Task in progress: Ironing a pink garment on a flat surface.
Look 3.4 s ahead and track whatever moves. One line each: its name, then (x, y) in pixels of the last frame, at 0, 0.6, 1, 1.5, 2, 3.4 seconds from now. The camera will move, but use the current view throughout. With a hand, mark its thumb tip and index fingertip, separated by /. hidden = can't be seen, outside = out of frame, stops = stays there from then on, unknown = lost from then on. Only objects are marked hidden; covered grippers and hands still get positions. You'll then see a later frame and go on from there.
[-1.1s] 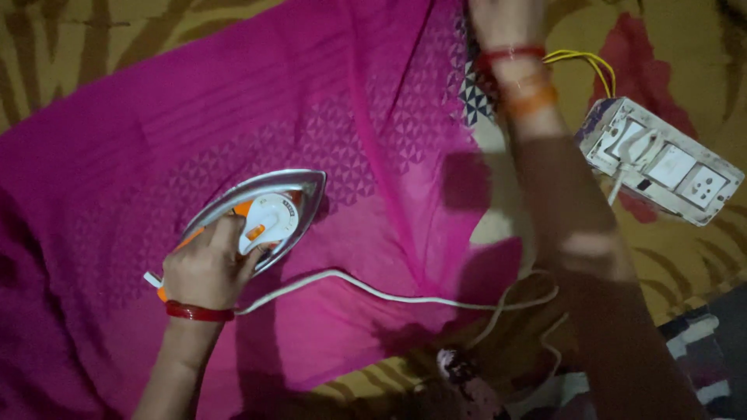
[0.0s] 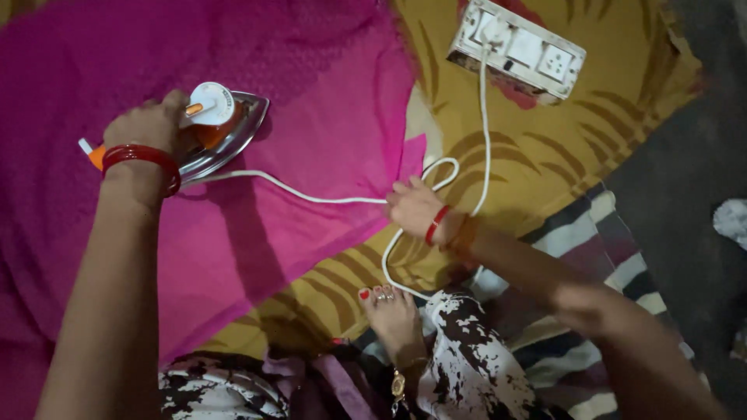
orange and white clothes iron: (193, 138) (212, 151) (222, 157) (220, 166) (258, 166) (438, 71)
pink garment: (198, 192) (198, 192) (172, 162) (164, 157) (132, 180) (132, 180)
white power cord: (409, 204) (417, 237) (418, 206) stops
left hand: (202, 137)/(178, 113) (215, 150)/(207, 127) (220, 154)/(216, 132) (218, 163)/(216, 143) (259, 157)/(239, 131) (324, 112)/(329, 91)
right hand: (395, 213)/(392, 208) (425, 249)/(439, 253) (390, 167)/(403, 163) (407, 136)/(414, 132) (274, 167)/(268, 163) (444, 91)/(452, 79)

